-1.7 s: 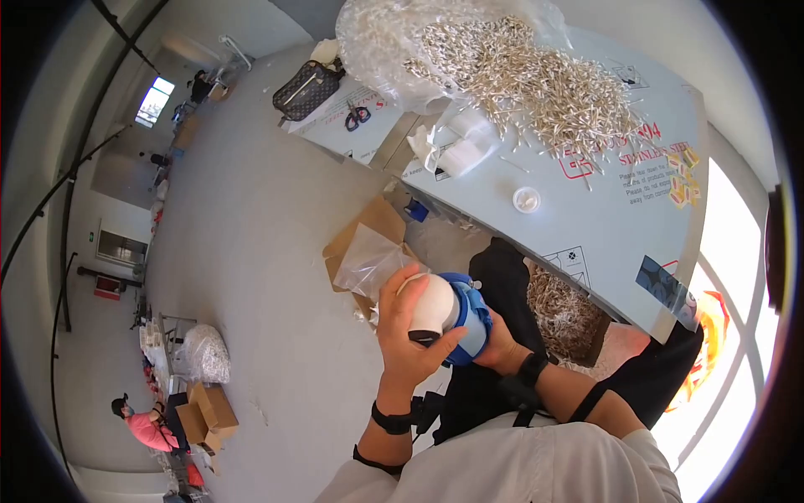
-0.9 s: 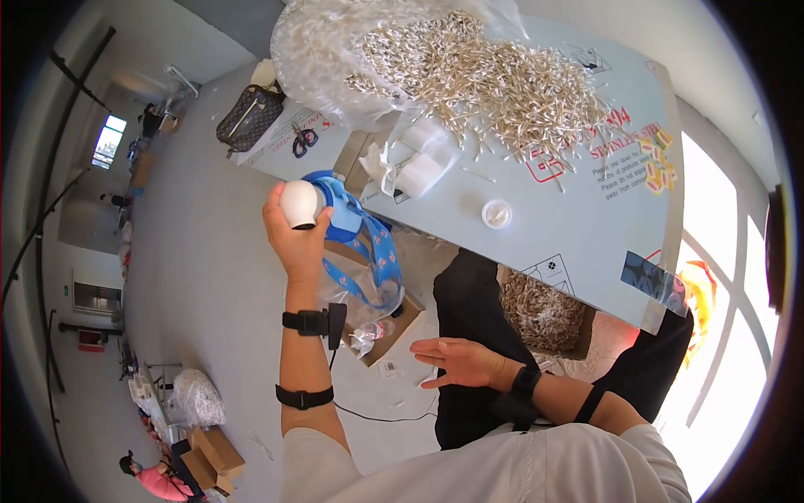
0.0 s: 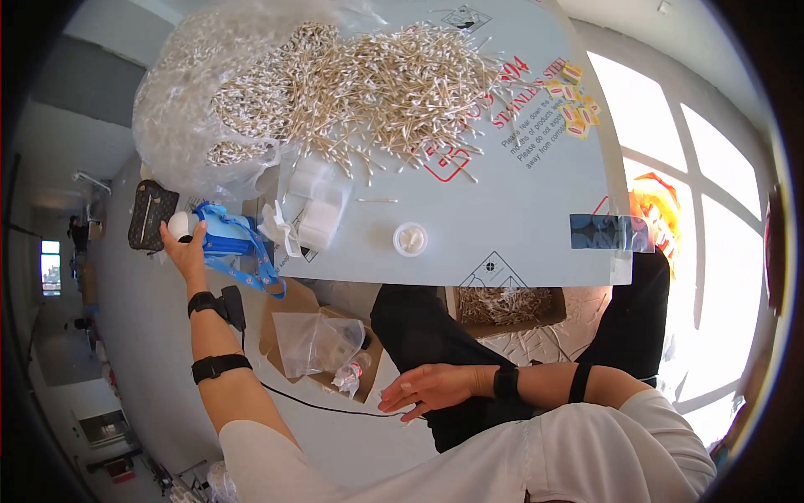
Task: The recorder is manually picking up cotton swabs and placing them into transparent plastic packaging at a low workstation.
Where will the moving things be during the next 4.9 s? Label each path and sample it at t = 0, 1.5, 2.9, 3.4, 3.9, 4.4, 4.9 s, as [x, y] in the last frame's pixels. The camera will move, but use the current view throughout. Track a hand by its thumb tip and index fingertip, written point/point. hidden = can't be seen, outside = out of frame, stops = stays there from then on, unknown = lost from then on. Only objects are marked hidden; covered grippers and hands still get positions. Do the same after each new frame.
blue water bottle with white cap and strap: [216, 233] [239, 231] stops
loose handful of cotton swabs: hidden [433, 89] [513, 167] [520, 159] stops
left hand: [198, 222]/[163, 220] [435, 116]/[439, 91] [498, 213]/[505, 202] [541, 220]/[540, 202] [515, 234]/[523, 226] [534, 204]/[539, 196] [513, 213]/[514, 210]
right hand: [403, 385]/[382, 396] [516, 304]/[509, 311] [537, 160]/[535, 151] [554, 173]/[554, 171] [558, 190]/[554, 185] [557, 219]/[564, 213] [554, 220]/[557, 212]

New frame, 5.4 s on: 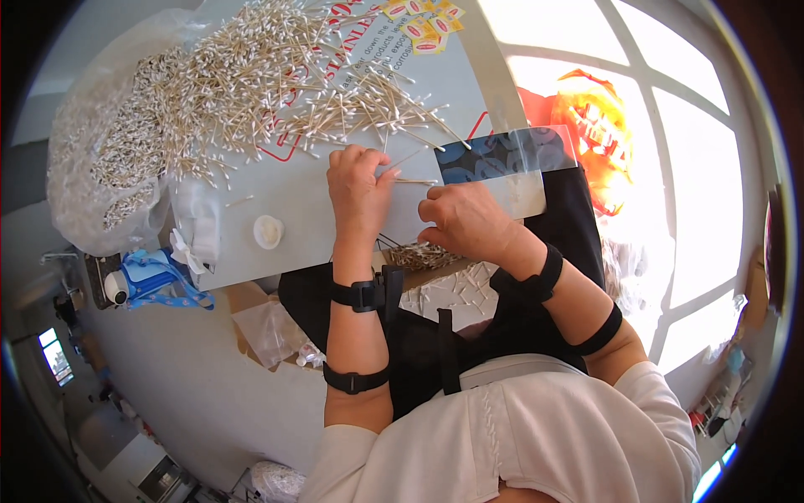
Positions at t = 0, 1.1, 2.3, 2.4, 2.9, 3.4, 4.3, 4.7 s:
left hand: [392, 175]/[385, 162] [378, 170]/[380, 165] [373, 163]/[372, 157] [378, 167]/[376, 162] [397, 186]/[394, 185] [427, 247]/[425, 243] [374, 170]/[371, 165] [402, 151]/[395, 145]
right hand: [427, 229]/[439, 219] [427, 144]/[424, 141] [428, 163]/[428, 159] [422, 166]/[423, 155] [418, 171]/[412, 172] [446, 182]/[447, 181] [435, 184]/[437, 181] [444, 140]/[453, 133]

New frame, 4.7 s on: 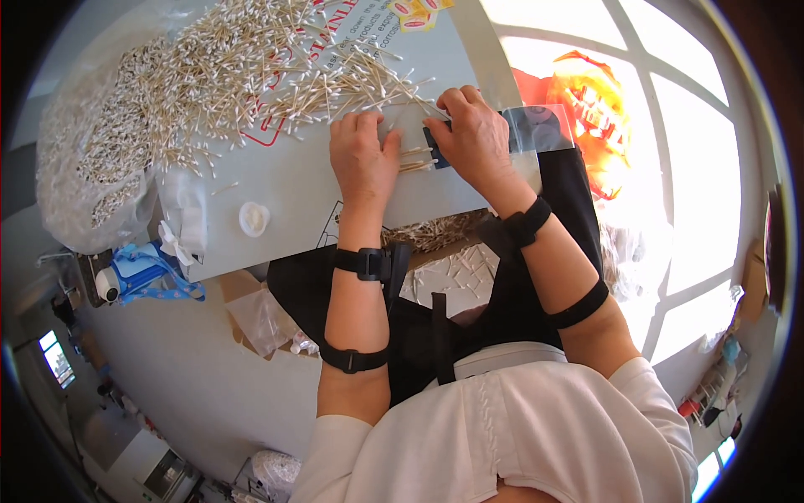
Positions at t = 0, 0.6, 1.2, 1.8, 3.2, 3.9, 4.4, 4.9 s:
aligned bunch of cotton swabs: [416, 163] [416, 163] [416, 163] [416, 163] [401, 157] stops
left hand: [390, 132]/[382, 126] [372, 133]/[368, 125] [365, 137]/[359, 129] [366, 120]/[360, 119] [374, 151]/[367, 138] [406, 215]/[404, 210] [393, 176]/[385, 152] [350, 129]/[347, 122]
right hand: [433, 120]/[443, 113] [421, 118]/[431, 112] [420, 122]/[420, 114] [394, 94]/[397, 89] [411, 136]/[411, 128] [438, 120]/[436, 114] [399, 136]/[397, 131] [432, 229]/[437, 221]

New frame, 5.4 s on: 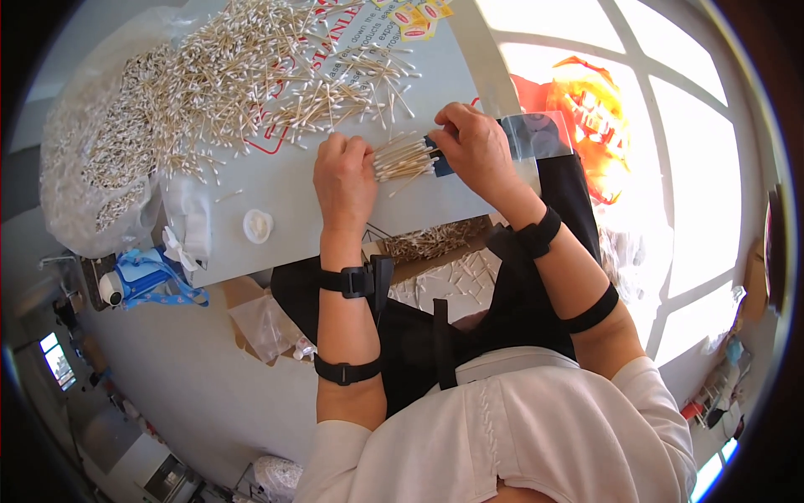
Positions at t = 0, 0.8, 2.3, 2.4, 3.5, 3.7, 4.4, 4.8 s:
left hand: [368, 158]/[365, 152] [390, 161]/[387, 154] [423, 188]/[396, 136] [426, 190]/[396, 136] [378, 151]/[360, 132] [407, 188]/[404, 182] [400, 180]/[404, 171] [401, 183]/[404, 179]
right hand: [433, 134]/[444, 127] [405, 132]/[409, 129] [447, 158]/[445, 145] [448, 157]/[447, 143] [445, 110]/[432, 96] [454, 112]/[440, 102] [454, 128]/[449, 114] [459, 149]/[460, 134]

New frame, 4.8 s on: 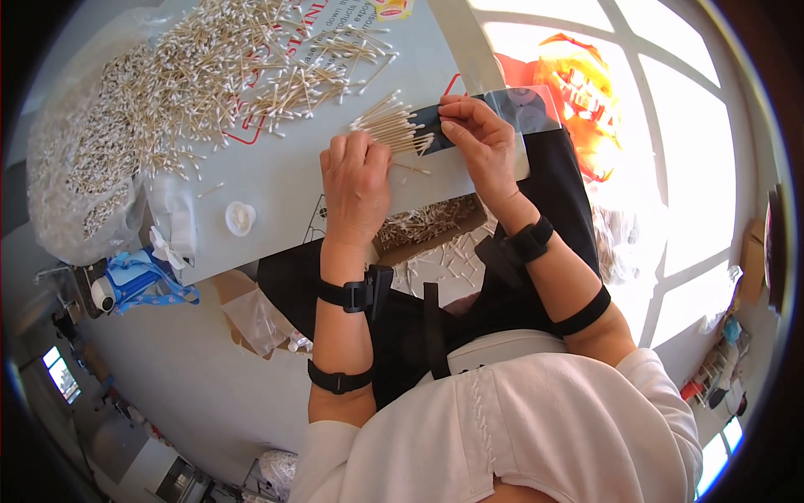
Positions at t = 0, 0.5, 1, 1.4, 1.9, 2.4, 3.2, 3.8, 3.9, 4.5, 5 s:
left hand: [382, 166]/[385, 161] [386, 177]/[388, 173] [386, 165]/[384, 154] [336, 125]/[318, 103] [349, 127]/[338, 109] [360, 138]/[358, 128] [353, 130]/[351, 112] [356, 127]/[353, 104] [356, 126]/[350, 102] [425, 150]/[382, 101] [358, 132]/[337, 104]
right hand: [440, 128]/[440, 113] [441, 161]/[436, 157] [433, 178]/[436, 170] [408, 95]/[409, 69] [404, 94]/[399, 81] [388, 110]/[392, 108] [389, 105]/[394, 99] [388, 103]/[391, 98] [390, 99]/[387, 93] [416, 89]/[406, 78] [430, 101]/[421, 79]

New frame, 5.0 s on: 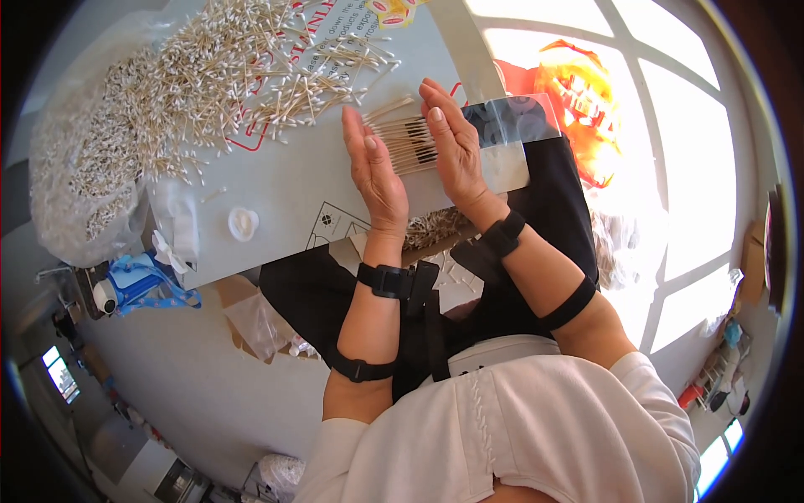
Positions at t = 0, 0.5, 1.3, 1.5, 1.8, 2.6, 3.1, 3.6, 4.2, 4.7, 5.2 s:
aligned bunch of cotton swabs: [403, 141] [411, 142] [417, 138] [400, 141] hidden hidden hidden [435, 127] [405, 140] stops
left hand: [363, 139]/[342, 112] [395, 141]/[395, 131] [393, 135]/[391, 122] [413, 151]/[386, 106] [410, 150]/[383, 106] [406, 111]/[374, 84] [408, 103]/[369, 82] [411, 101]/[375, 79] [352, 135]/[340, 108] [373, 130]/[372, 111] [378, 130]/[377, 123]
right hand: [433, 110]/[424, 88] [430, 139]/[431, 132] [433, 139]/[441, 134] [408, 151]/[420, 145] [407, 140]/[412, 127] [430, 99]/[425, 75] [435, 98]/[434, 75] [433, 87]/[426, 68] [447, 103]/[440, 81] [429, 108]/[426, 93] [417, 118]/[419, 114]

